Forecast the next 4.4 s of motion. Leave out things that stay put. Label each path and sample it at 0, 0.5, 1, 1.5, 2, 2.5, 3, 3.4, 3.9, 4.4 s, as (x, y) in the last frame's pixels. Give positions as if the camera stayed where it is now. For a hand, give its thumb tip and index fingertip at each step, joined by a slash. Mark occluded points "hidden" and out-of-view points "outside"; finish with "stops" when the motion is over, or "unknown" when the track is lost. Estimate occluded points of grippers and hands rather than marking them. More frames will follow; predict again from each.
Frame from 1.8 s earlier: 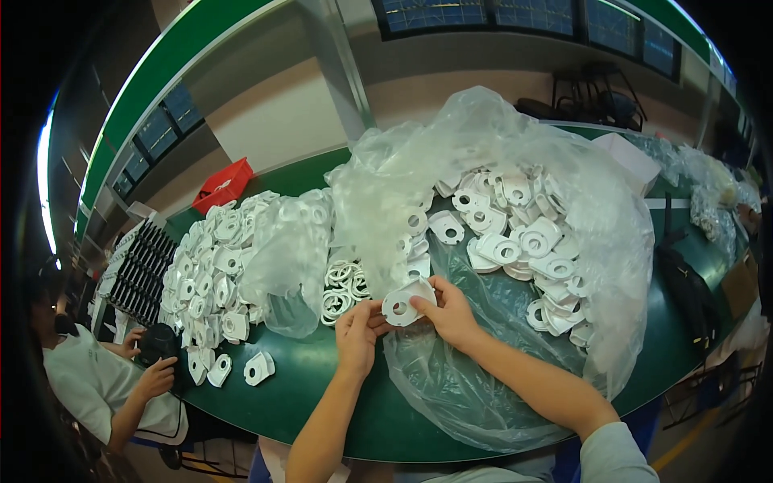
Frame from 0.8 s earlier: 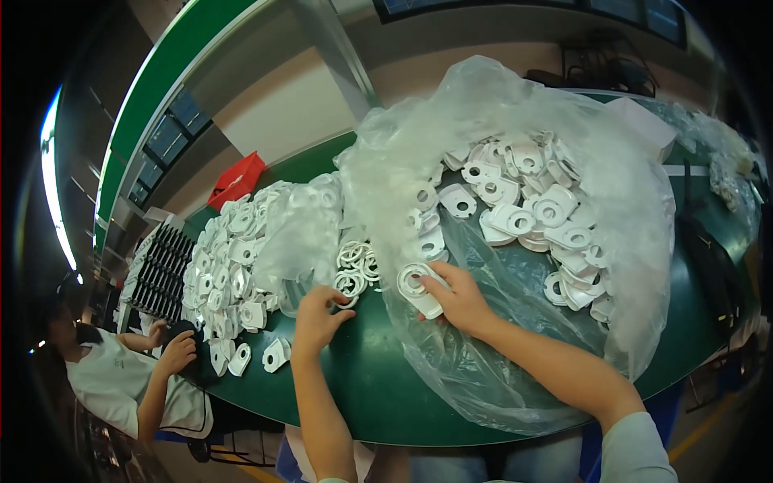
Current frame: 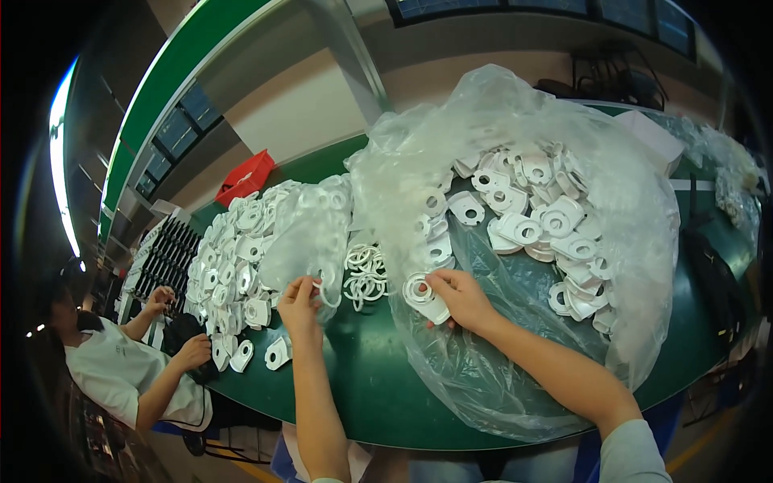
white plastic plate with round hole: (426, 297) (424, 299) (417, 301) (416, 304) (417, 301) (418, 298) (422, 301) (424, 300) (417, 320) (329, 336)
white plastic split ring: (326, 291) (325, 278) (348, 283) (398, 281) (409, 289) (410, 287) (413, 292) (416, 292) (410, 313) (319, 340)
left hand: (308, 278)/(310, 277) (330, 281)/(323, 265) (350, 286)/(344, 269) (402, 308)/(405, 298) (403, 313)/(408, 302) (395, 301)/(396, 283) (397, 297)/(399, 283) (398, 293)/(401, 280) (404, 299)/(403, 297) (307, 343)/(303, 332)
right hand: (428, 280)/(421, 291) (425, 287)/(417, 291) (425, 281)/(411, 292) (422, 280)/(409, 295) (416, 306)/(405, 290) (421, 305)/(409, 284) (420, 305)/(410, 290) (424, 289)/(416, 287) (414, 300)/(414, 308) (431, 297)/(420, 308)

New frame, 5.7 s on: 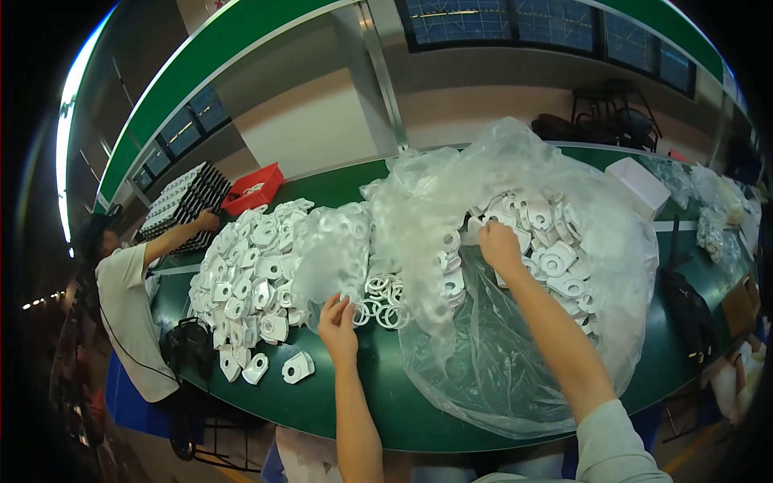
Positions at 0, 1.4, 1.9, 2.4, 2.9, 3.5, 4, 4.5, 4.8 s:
white plastic plate with round hole: (478, 227) (438, 302) (437, 302) (443, 296) (444, 295) (446, 290) (434, 327) stops
translucent round gasket: hidden hidden (311, 308) (359, 305) (416, 300) (443, 299) hidden hidden hidden
left hand: (349, 307)/(349, 301) (347, 313)/(341, 295) (309, 311)/(310, 309) (425, 304)/(431, 301) (412, 310)/(409, 299) (435, 320)/(428, 299) (418, 325)/(422, 315) (374, 317)/(371, 317) (376, 320)/(369, 317)
right hand: (483, 230)/(487, 236) (446, 308)/(439, 297) (446, 303)/(438, 297) (449, 293)/(439, 285) (453, 293)/(446, 289) (449, 298)/(446, 288) (432, 331)/(430, 313) (432, 321)/(428, 318) (432, 319)/(427, 317)

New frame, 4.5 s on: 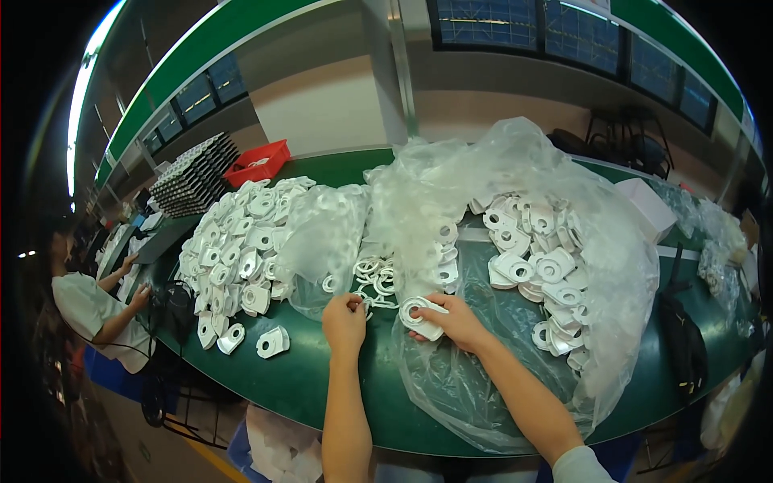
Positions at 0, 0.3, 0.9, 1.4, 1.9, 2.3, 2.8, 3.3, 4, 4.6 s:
white plastic plate with round hole: (423, 318) (424, 316) (424, 314) (424, 313) (424, 312) (423, 313) (426, 308) stops
white plastic split ring: (361, 305) (364, 306) (360, 299) (359, 297) (352, 297) (352, 285) (420, 293) (420, 295) (427, 295) (427, 299)
left hand: (360, 302)/(357, 301) (361, 305)/(355, 301) (359, 296)/(358, 290) (353, 295)/(350, 284) (343, 292)/(340, 283) (350, 291)/(345, 273) (418, 313)/(425, 304) (421, 320)/(430, 308) (410, 301)/(408, 294) (411, 304)/(411, 299)
right hand: (419, 312)/(415, 309) (419, 311)/(415, 308) (421, 307)/(415, 305) (430, 296)/(417, 302) (430, 296)/(417, 302) (429, 296)/(416, 302) (435, 289)/(420, 294) (433, 290)/(419, 294) (438, 292)/(428, 286) (434, 293)/(425, 291)

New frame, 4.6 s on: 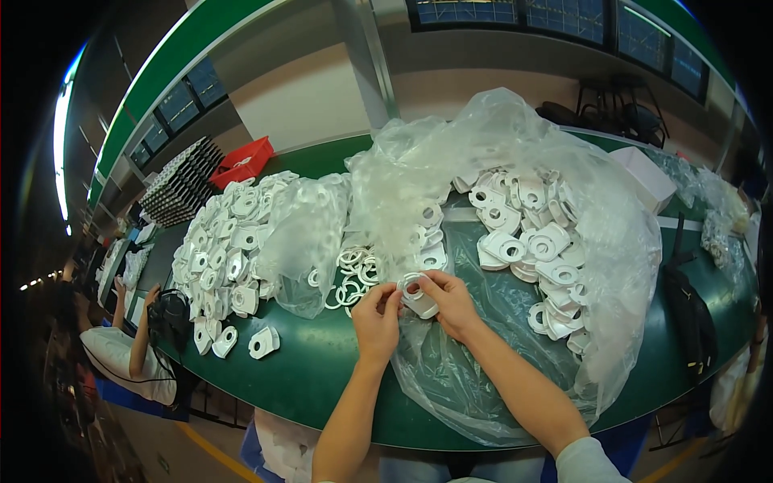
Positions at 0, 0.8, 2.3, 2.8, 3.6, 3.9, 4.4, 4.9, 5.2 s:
white plastic plate with round hole: (419, 296) (416, 308) (194, 270) hidden hidden hidden hidden hidden hidden
white plastic plate with round hole: (504, 248) (504, 248) (504, 248) (504, 248) (469, 230) (419, 274) (426, 281) (419, 283) (408, 283)
translucent round gasket: hidden hidden hidden hidden (309, 280) (296, 268) (394, 272) (410, 289) hidden
left hand: (396, 293)/(397, 288) (399, 295)/(397, 286) (187, 271)/(187, 272) (301, 292)/(294, 281) (315, 289)/(306, 279) (305, 276)/(286, 252) (390, 280)/(391, 260) (407, 295)/(411, 280) (385, 291)/(396, 281)
right hand: (421, 279)/(411, 278) (411, 292)/(404, 296) (423, 268)/(407, 281) (409, 285)/(400, 295) (472, 241)/(466, 218) (424, 280)/(416, 282) (433, 273)/(429, 266) (427, 274)/(429, 272) (424, 288)/(404, 281)

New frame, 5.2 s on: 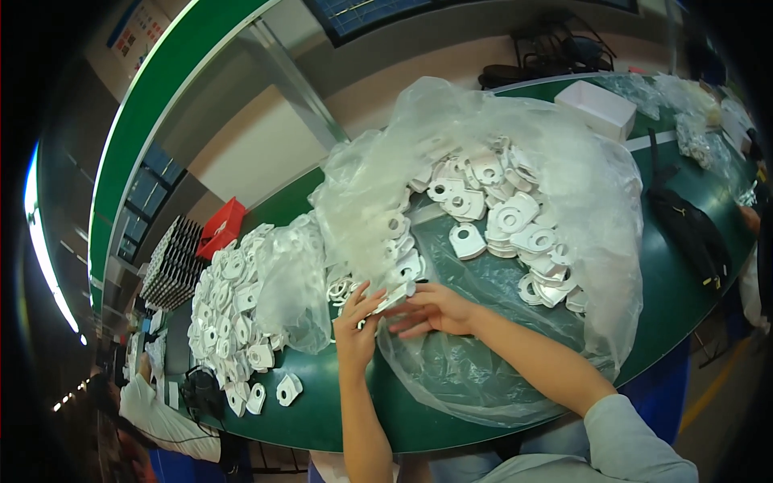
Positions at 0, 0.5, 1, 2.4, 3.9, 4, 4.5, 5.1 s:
white plastic plate with round hole: (394, 298) (404, 315) (403, 313) (399, 308) (403, 317) (403, 318) (407, 322) (408, 329)
white plastic split ring: hidden hidden (354, 330) (390, 300) (396, 308) (395, 309) (400, 315) (401, 320)
left hand: (377, 311)/(384, 299) (346, 322)/(353, 310) (350, 324)/(346, 314) (378, 307)/(373, 299) (385, 306)/(387, 297) (385, 308)/(387, 299) (387, 310)/(388, 303) (391, 315)/(390, 308)
right hand: (410, 298)/(391, 296) (402, 311)/(402, 309) (401, 306)/(402, 305) (399, 312)/(396, 295) (401, 302)/(397, 307) (400, 304)/(397, 310) (402, 303)/(401, 314) (401, 310)/(402, 315)

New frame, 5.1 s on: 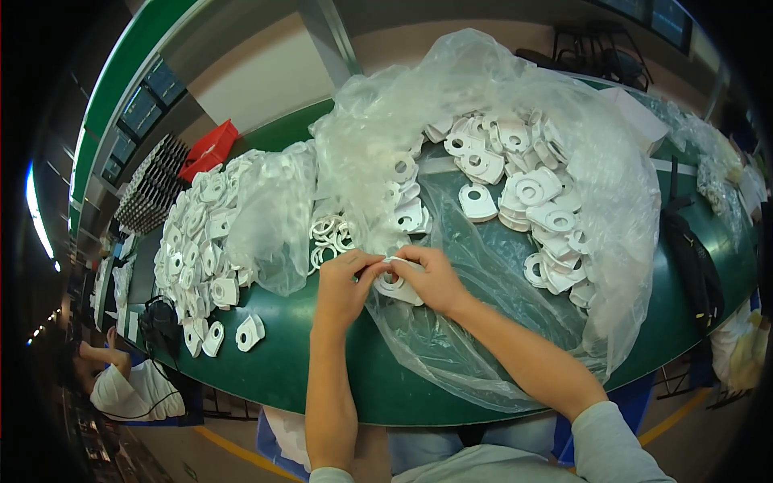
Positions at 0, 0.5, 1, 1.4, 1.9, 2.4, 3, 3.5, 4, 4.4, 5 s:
white plastic plate with round hole: (397, 285) (396, 251) (382, 259) (398, 255) (403, 255) (308, 292) hidden hidden hidden hidden hidden
white plastic plate with round hole: (477, 202) (477, 202) (477, 202) (477, 202) (477, 202) (477, 202) (477, 202) (465, 202) (443, 181) (384, 255) (381, 259)
white plastic split ring: (391, 274) (386, 250) (391, 247) (394, 245) (398, 244) (295, 283) hidden hidden hidden hidden hidden
translucent round gasket: hidden hidden hidden hidden hidden hidden hidden hidden (241, 254) (370, 260) hidden
left hand: (382, 266)/(382, 258) (375, 273)/(377, 262) (368, 263)/(367, 246) (391, 262)/(388, 238) (389, 254)/(390, 240) (278, 280)/(290, 288) (287, 255)/(290, 246) (290, 250)/(283, 246) (260, 259)/(257, 256) (364, 257)/(368, 246) (367, 274)/(371, 260)
right hand: (394, 262)/(393, 269) (405, 273)/(393, 257) (389, 264)/(385, 259) (405, 256)/(398, 238) (405, 259)/(399, 236) (406, 252)/(395, 244) (392, 272)/(383, 273) (465, 224)/(464, 207) (459, 193)/(457, 185) (402, 255)/(395, 245) (399, 255)/(393, 247)

